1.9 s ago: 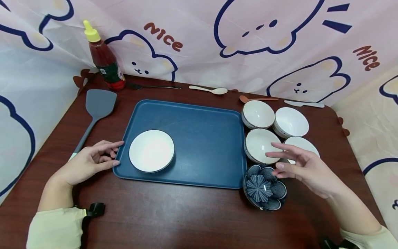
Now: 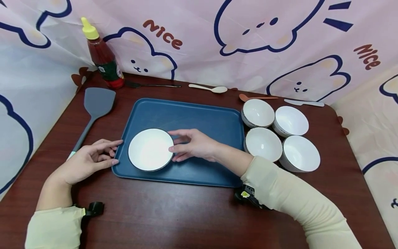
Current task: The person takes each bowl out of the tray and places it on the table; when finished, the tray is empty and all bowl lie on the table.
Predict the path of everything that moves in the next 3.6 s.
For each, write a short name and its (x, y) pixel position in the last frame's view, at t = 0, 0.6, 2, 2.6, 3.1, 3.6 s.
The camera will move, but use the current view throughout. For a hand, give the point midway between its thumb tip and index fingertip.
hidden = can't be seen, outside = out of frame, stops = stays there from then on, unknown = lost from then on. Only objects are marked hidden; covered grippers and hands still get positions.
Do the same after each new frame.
white bowl with dark rim: (151, 150) (154, 149) (236, 159) (277, 170) (309, 181) (318, 193)
right hand: (164, 141) (164, 140) (248, 148) (292, 160) (320, 170) (327, 179)

